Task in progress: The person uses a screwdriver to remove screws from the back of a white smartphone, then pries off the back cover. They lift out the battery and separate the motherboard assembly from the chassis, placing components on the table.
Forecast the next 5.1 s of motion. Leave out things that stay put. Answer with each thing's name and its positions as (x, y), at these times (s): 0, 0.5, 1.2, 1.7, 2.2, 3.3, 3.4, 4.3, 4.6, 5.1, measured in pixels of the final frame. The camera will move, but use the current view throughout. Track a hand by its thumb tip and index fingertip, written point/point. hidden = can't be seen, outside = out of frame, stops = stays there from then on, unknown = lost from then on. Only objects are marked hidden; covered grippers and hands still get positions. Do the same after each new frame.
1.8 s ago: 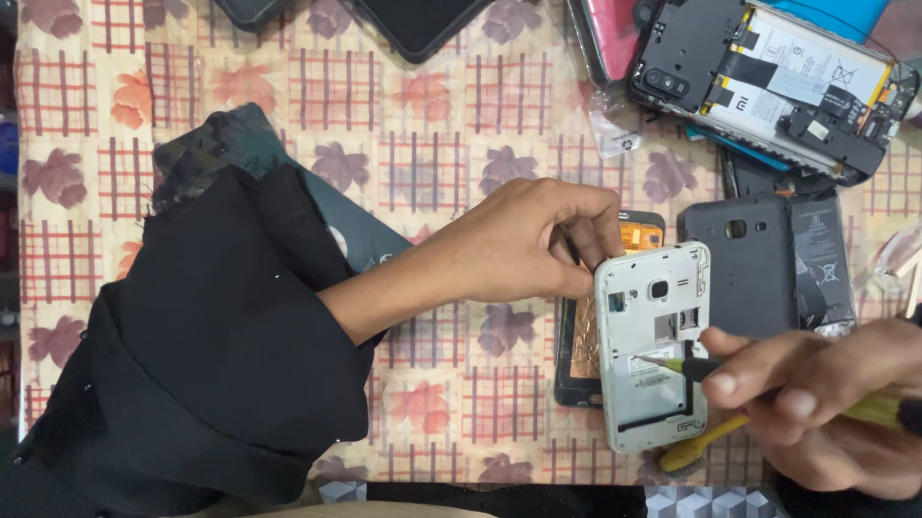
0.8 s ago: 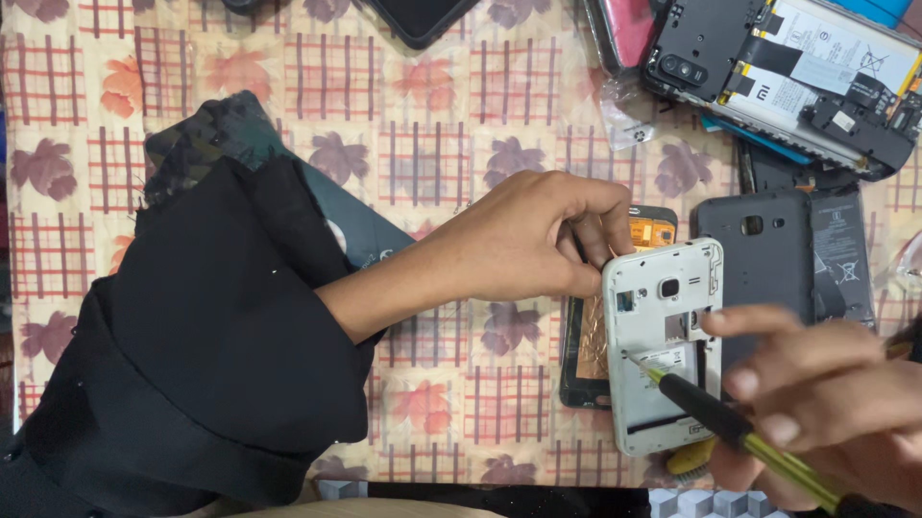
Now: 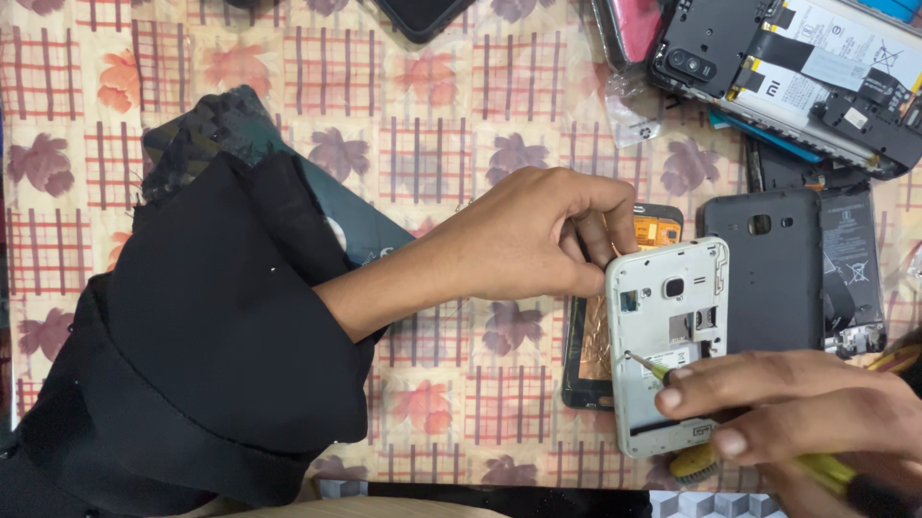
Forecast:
green and black screwdriver: (778, 439) (743, 434) (736, 314) (732, 259) (732, 265) (799, 226) (786, 228) (765, 242) (721, 252) (721, 251)
white phone frame: (668, 345) (666, 344) (672, 345) (670, 355) (674, 358) (679, 315) (673, 315) (670, 342) (656, 363) (651, 364)
blue motherboard assembly: (668, 360) (666, 359) (670, 362) (670, 373) (671, 376) (662, 336) (655, 335) (654, 363) (644, 380) (640, 380)
left hand: (599, 281)/(618, 253) (599, 282)/(617, 254) (608, 285)/(625, 252) (603, 288)/(627, 258) (611, 296)/(636, 263) (602, 356)/(701, 190) (600, 357)/(701, 188) (611, 375)/(678, 232) (624, 358)/(675, 248) (623, 358)/(667, 264)
right hand: (726, 441)/(751, 420) (697, 433)/(754, 398) (790, 328)/(812, 285) (679, 361)/(708, 235) (681, 362)/(706, 238) (682, 312)/(736, 216) (676, 309)/(730, 213) (684, 345)/(718, 233) (666, 348)/(700, 236) (662, 353)/(698, 243)

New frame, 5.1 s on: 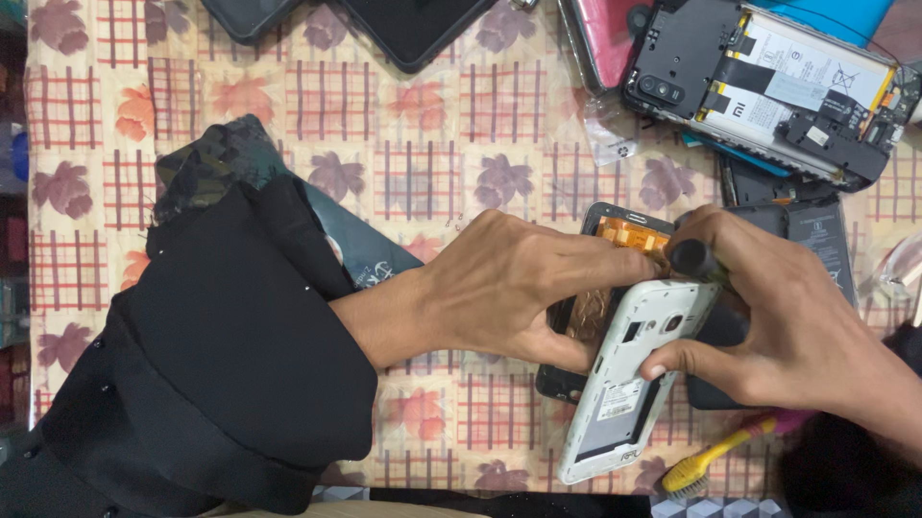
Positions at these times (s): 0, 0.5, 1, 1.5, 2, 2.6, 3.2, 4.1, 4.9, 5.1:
green and black screwdriver: (703, 266) (737, 262) (717, 256) (816, 245) (826, 225) (797, 292) (765, 295) (762, 317) (707, 281) (698, 273)
white phone frame: (637, 377) (641, 368) (634, 350) (639, 347) (651, 351) (677, 384) (648, 400) (638, 401) (618, 376) (616, 366)
blue motherboard assembly: (627, 393) (630, 383) (623, 364) (627, 363) (641, 369) (672, 404) (639, 411) (632, 415) (609, 387) (604, 379)
left hand: (609, 371)/(648, 281) (622, 306)/(650, 271) (601, 283)/(642, 253) (600, 282)/(650, 249) (603, 275)/(650, 260) (616, 353)/(653, 304) (620, 344)/(661, 290) (627, 332)/(662, 282) (613, 298)/(642, 262) (609, 288)/(639, 250)
right hand: (649, 366)/(681, 258) (656, 351)/(703, 262) (650, 346)/(708, 252) (697, 282)/(715, 234) (711, 261)/(721, 223) (713, 361)/(679, 297) (685, 369)/(687, 296) (677, 364)/(686, 301) (660, 337)/(673, 260) (663, 331)/(679, 257)

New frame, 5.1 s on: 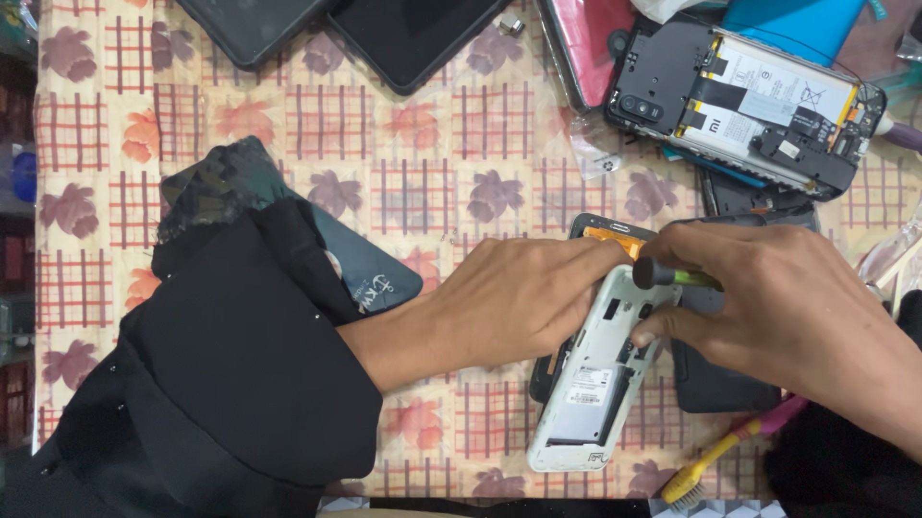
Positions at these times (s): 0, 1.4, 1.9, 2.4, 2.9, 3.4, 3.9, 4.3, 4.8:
green and black screwdriver: (680, 276) (771, 230) (775, 219) (743, 204) (749, 203) (755, 214) (769, 203) (769, 207) (747, 223)
white phone frame: (604, 368) (647, 344) (624, 315) (624, 284) (625, 281) (618, 274) (637, 257) (628, 218) (634, 212)
blue motherboard assembly: (594, 381) (600, 352) (595, 337) stops
left hand: (594, 292)/(622, 255) (599, 283)/(607, 264) (623, 282)/(606, 301) (614, 250)/(611, 265) (611, 254)/(614, 259) (586, 212)/(606, 249) (580, 207)/(601, 238) (577, 205)/(582, 224) (569, 194)/(583, 211)
right hand: (649, 333)/(663, 261) (706, 298)/(692, 253) (689, 274)/(689, 221) (692, 255)/(682, 213) (690, 262)/(686, 222) (698, 231)/(683, 204) (724, 201)/(711, 188) (735, 186)/(727, 177) (724, 187)/(688, 192)

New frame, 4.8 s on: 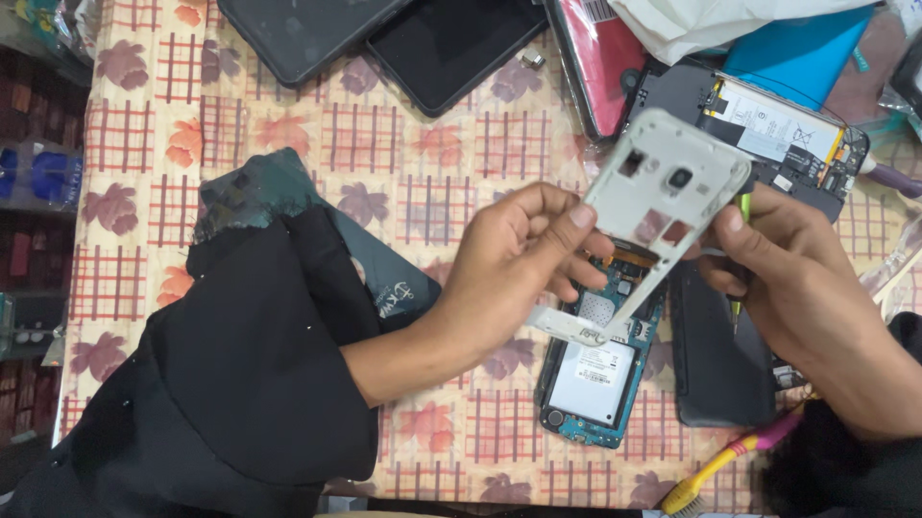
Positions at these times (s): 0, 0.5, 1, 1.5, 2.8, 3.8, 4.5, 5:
green and black screwdriver: (740, 245) (645, 298) (641, 292) (644, 292) (598, 172) (568, 210) (560, 208) (536, 294)
white phone frame: (641, 230) (544, 166) (449, 196) (450, 211) (445, 191) (431, 232) (422, 226) (405, 219)
blue motherboard assembly: (602, 350) (625, 355) stops
left hand: (587, 210)/(596, 227) (506, 204)/(487, 201) (441, 257)/(461, 239) (437, 240)/(449, 223) (424, 208)/(438, 163) (457, 246)/(475, 213) (449, 235)/(462, 207) (433, 256)/(450, 190)
right hand: (720, 212)/(687, 216) (619, 359)/(599, 270) (638, 353)/(610, 273) (635, 352)/(604, 271) (555, 209)/(561, 179) (557, 224)/(535, 175) (547, 222)/(532, 171) (523, 262)/(491, 226)

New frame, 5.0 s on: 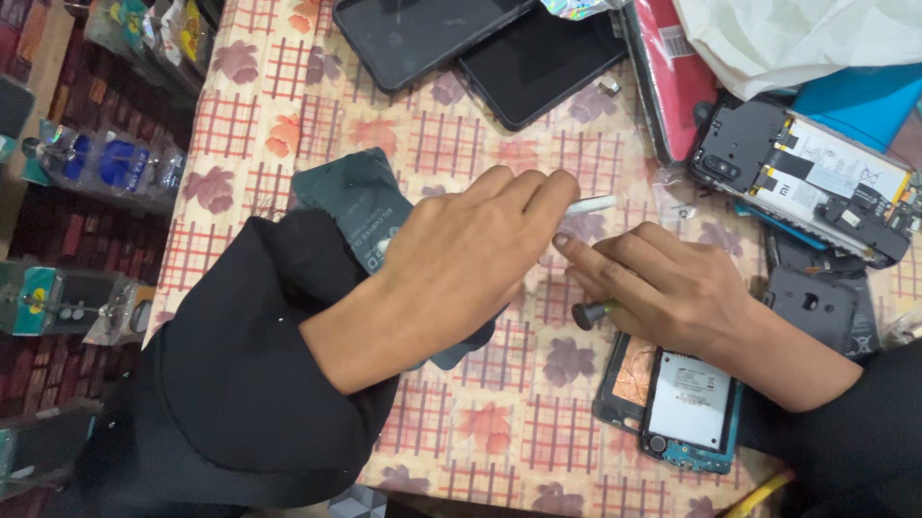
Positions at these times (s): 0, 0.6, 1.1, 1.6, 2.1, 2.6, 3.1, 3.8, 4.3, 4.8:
green and black screwdriver: (605, 309) (594, 294) (596, 301) (592, 299) (588, 299) (595, 276) (626, 242) (645, 234) (655, 230) (661, 230)
white phone frame: (498, 226) (502, 225) (503, 231) (503, 233) (501, 237) (502, 236) (494, 222) (510, 234) (524, 238) (512, 233)
left hand: (516, 264)/(549, 202) (522, 256)/(548, 202) (528, 246)/(546, 209) (527, 254)/(545, 213) (529, 262)/(543, 222) (520, 260)/(544, 211) (521, 224)/(530, 191) (526, 240)/(547, 197) (526, 255)/(565, 203) (527, 247)/(566, 195)
right hand: (590, 280)/(571, 241) (600, 282)/(567, 239) (601, 285)/(568, 245) (604, 283)/(567, 248) (595, 286)/(570, 254) (602, 269)/(575, 249) (611, 243)/(608, 216) (600, 243)/(599, 222) (599, 256)/(608, 228) (604, 247)/(613, 221)

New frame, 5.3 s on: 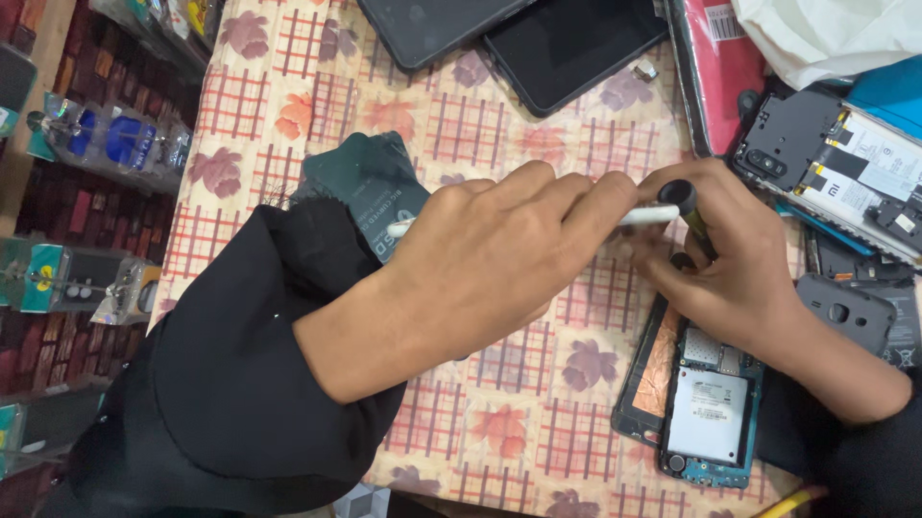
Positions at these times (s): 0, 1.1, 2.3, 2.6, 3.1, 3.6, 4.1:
green and black screwdriver: (694, 222) (768, 312) (800, 311) (811, 306) (815, 307) (808, 317) (817, 313)
white phone frame: (533, 223) (447, 115) (483, 115) stops
blue motherboard assembly: (716, 384) (713, 388) (731, 393) (741, 395) (725, 408) (735, 402) (738, 406)
copper-backed phone display: (658, 354) (658, 354) (676, 348) (682, 350) (686, 355) (695, 347) (695, 347)
left hand: (572, 226)/(603, 185) (543, 172)/(528, 122) (669, 480)/(679, 356) (670, 471)/(683, 357) (674, 385)/(694, 291) (661, 391)/(677, 312) (657, 390)/(681, 320)
right hand: (637, 248)/(648, 205) (717, 369)/(718, 276) (750, 362)/(756, 279) (766, 368)/(787, 284) (759, 346)/(772, 291) (774, 349)/(770, 293) (776, 335)/(779, 300)

